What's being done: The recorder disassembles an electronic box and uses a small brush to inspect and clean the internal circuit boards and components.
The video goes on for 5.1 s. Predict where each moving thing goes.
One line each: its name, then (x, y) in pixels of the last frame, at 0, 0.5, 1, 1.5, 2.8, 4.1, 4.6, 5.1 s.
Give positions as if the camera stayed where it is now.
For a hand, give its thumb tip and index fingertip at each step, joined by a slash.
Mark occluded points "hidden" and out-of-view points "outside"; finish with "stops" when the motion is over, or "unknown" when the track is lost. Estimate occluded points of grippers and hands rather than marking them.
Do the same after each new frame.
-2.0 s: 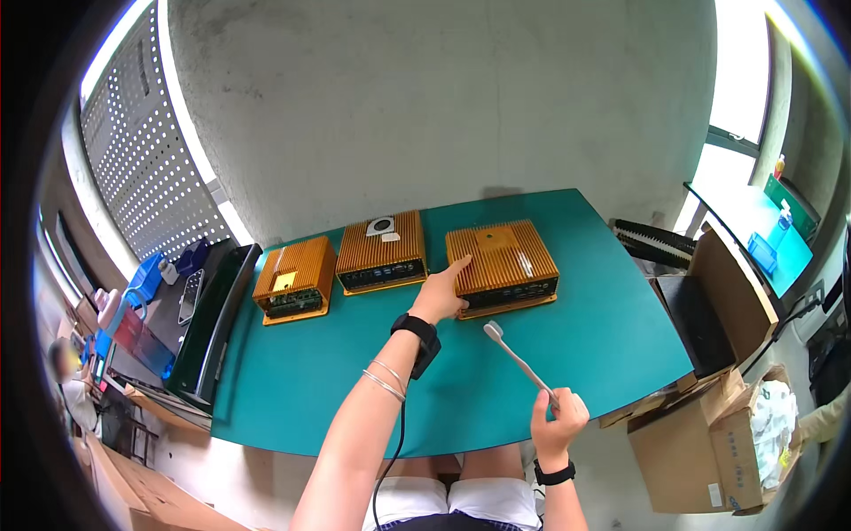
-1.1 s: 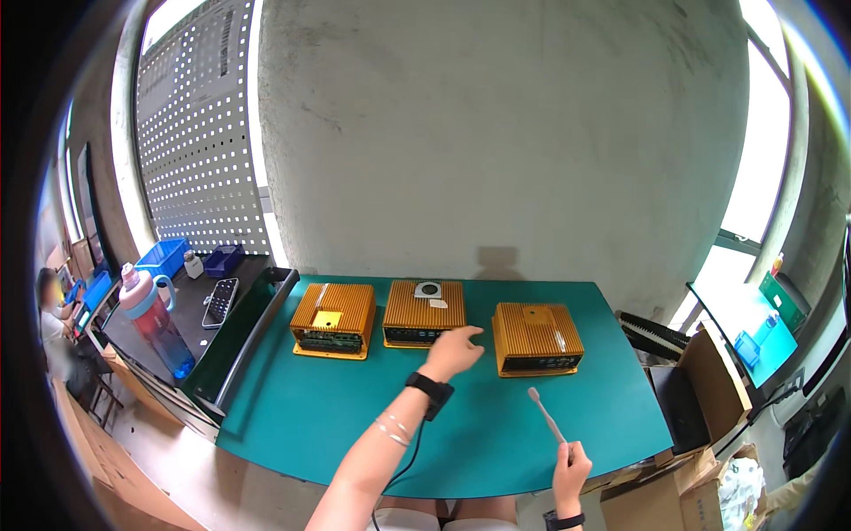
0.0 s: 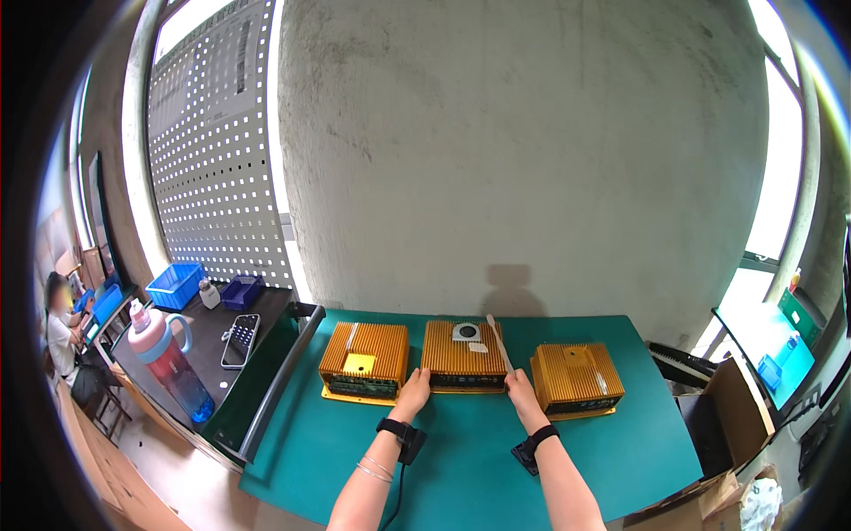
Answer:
pale toothbrush: (501, 346) (507, 345) (505, 353) (514, 377) (523, 462) (523, 437) (515, 446) (522, 440)
gold finned cover with fan: (464, 353) (465, 351) (465, 358) (469, 382) (485, 454) stops
gold base plate with green circuit board: (465, 382) (466, 380) (465, 387) (470, 417) (491, 495) stops
left hand: (426, 367)/(417, 367) (421, 364)/(424, 384) (422, 370)/(423, 387) (423, 397)/(421, 414) (435, 490)/(420, 469) (455, 420)/(450, 426) stops
right hand: (508, 375)/(507, 381) (512, 373)/(511, 376) (512, 380)/(510, 383) (523, 405)/(519, 405) (557, 469)/(556, 485) (558, 439)/(565, 459) (543, 451)/(552, 471) (553, 452)/(558, 468)

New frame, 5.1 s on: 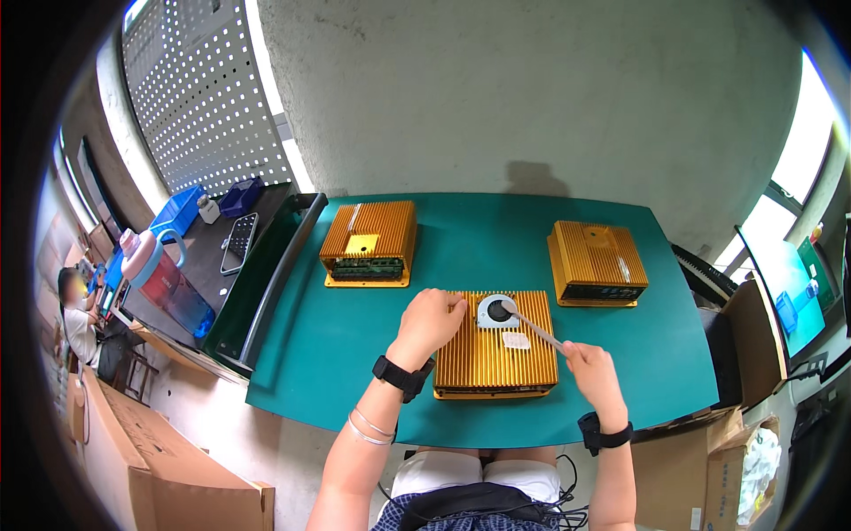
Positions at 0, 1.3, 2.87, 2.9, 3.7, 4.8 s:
pale toothbrush: (536, 328) (553, 311) (580, 250) stops
gold finned cover with fan: (496, 341) (496, 338) (499, 281) (499, 280) (499, 285) (501, 289)
left hand: (463, 300)/(459, 308) (468, 371)/(429, 333) (449, 280)/(420, 267) (449, 279)/(420, 266) (451, 287)/(430, 272) (448, 286)/(433, 271)
right hand: (569, 343)/(573, 364) (567, 350)/(559, 369) (584, 282)/(570, 288) (584, 281)/(571, 289) (577, 284)/(565, 294) (577, 290)/(567, 296)

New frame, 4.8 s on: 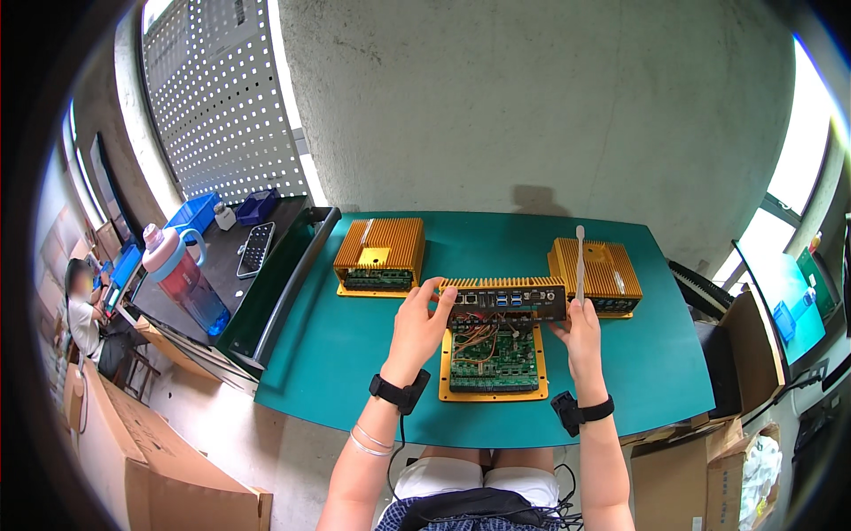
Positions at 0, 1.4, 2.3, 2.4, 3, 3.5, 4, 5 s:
pale toothbrush: (580, 267) (586, 273) (597, 290) (594, 292) (591, 292) (582, 285) (577, 285) (554, 263)
gold finned cover with fan: (504, 299) (501, 309) (488, 308) (490, 308) (494, 297) (495, 294) (493, 293) (485, 302)
left hand: (455, 294)/(441, 281) (450, 334)/(459, 290) (447, 323)/(452, 276) (448, 322)/(458, 274) (457, 309)/(463, 268) (451, 308)/(452, 251) (527, 329)/(554, 284) (516, 338)/(542, 294)
right hand: (574, 300)/(565, 306) (576, 309)/(566, 318) (575, 332)/(562, 325) (572, 333)/(560, 325) (574, 329)/(561, 329) (568, 328)/(557, 328) (568, 322)/(554, 322) (556, 304)/(542, 291)

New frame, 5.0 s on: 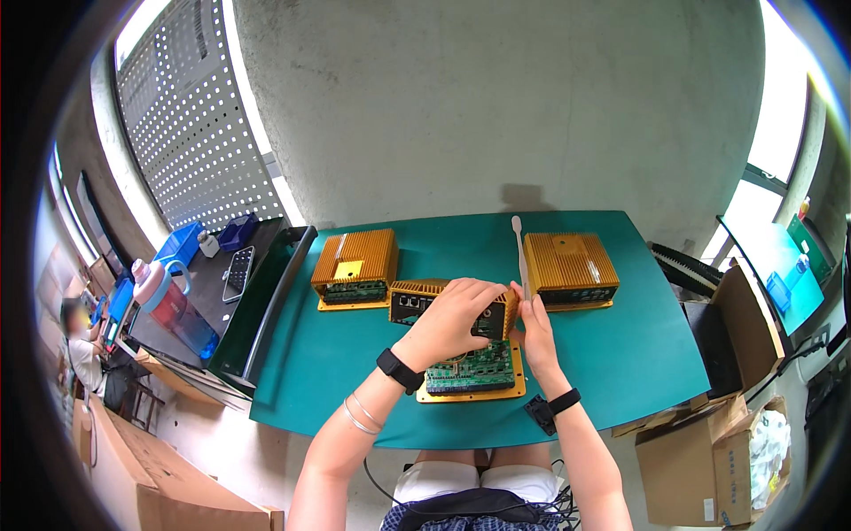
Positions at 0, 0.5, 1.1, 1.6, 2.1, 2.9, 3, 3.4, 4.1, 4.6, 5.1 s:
pale toothbrush: (523, 260) (502, 251) (493, 243) (486, 247) (465, 260) (485, 266) (489, 269) (482, 263) (554, 262) (526, 277) (496, 257)
gold finned cover with fan: (455, 305) (443, 312) (438, 309) (445, 303) (443, 301) (458, 299) (462, 300) (459, 298) (459, 299) (448, 300) (446, 308)
left hand: (487, 338)/(507, 292) (469, 354)/(474, 301) (451, 361)/(441, 314) (439, 351)/(432, 300) (427, 349)/(415, 300) (433, 346)/(437, 294) (435, 347)/(441, 295) (444, 352)/(439, 287) (446, 322)/(448, 281) (430, 325)/(439, 285) (426, 345)/(435, 307)
right hand: (528, 300)/(514, 289) (509, 296)/(493, 284) (502, 291)/(492, 306) (495, 294)/(487, 311) (477, 307)/(472, 325) (495, 314)/(488, 331) (497, 316)/(490, 333) (492, 313)/(484, 330) (543, 305)/(535, 296) (511, 302)/(500, 298) (482, 276)/(474, 277)

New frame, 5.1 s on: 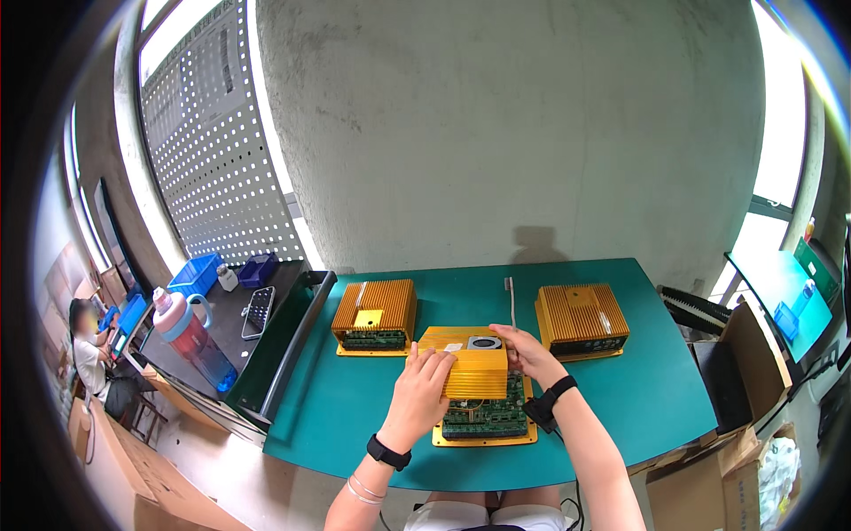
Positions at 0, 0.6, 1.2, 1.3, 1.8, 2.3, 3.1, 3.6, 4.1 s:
pale toothbrush: (512, 309) (515, 294) (496, 311) (496, 313) (495, 317) (501, 332) (498, 340) (495, 327) (499, 317)
gold finned cover with fan: (464, 358) (466, 350) (474, 357) (475, 357) (475, 351) (477, 348) (482, 351) (477, 349) (480, 339)
left hand: (445, 393)/(454, 358) (434, 395)/(440, 355) (429, 394)/(433, 356) (432, 393)/(432, 355) (430, 382)/(433, 344) (430, 377)/(435, 339) (450, 375)/(446, 339) (433, 383)/(433, 333) (435, 363)/(438, 316)
right hand: (499, 328)/(490, 328) (499, 321)/(498, 327) (495, 333)/(493, 340) (496, 335)/(492, 341) (497, 343)/(493, 339) (504, 361)/(504, 346) (505, 367)/(507, 346) (508, 352)/(505, 338) (517, 342)/(510, 327)

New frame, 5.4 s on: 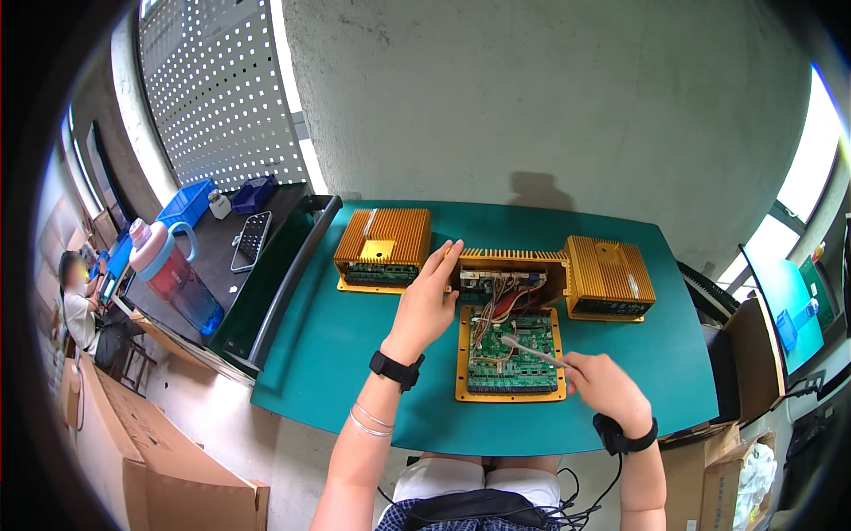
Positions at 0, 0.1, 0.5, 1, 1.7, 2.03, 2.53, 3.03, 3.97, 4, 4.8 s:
pale toothbrush: (539, 354) (538, 352) (531, 309) (521, 288) (500, 282) (505, 277) (522, 287) (520, 265) (521, 267) (519, 266) (520, 299)
left hand: (451, 295)/(462, 241) (455, 293)/(464, 239) (466, 276)/(457, 243) (462, 255)/(462, 245) (463, 252)/(454, 236) (479, 254)/(462, 232) (496, 261)/(477, 234) (478, 256)/(457, 225) (467, 254)/(442, 227) (467, 254)/(442, 227) (446, 257)/(455, 240)
right hand: (568, 372)/(566, 371) (574, 357)/(573, 357) (569, 310)/(569, 313) (546, 293)/(546, 286) (522, 279)/(523, 281) (525, 274)/(524, 272) (542, 287)/(544, 285) (541, 258)/(550, 260) (542, 261)/(552, 264) (542, 262)/(553, 264) (560, 289)/(560, 287)

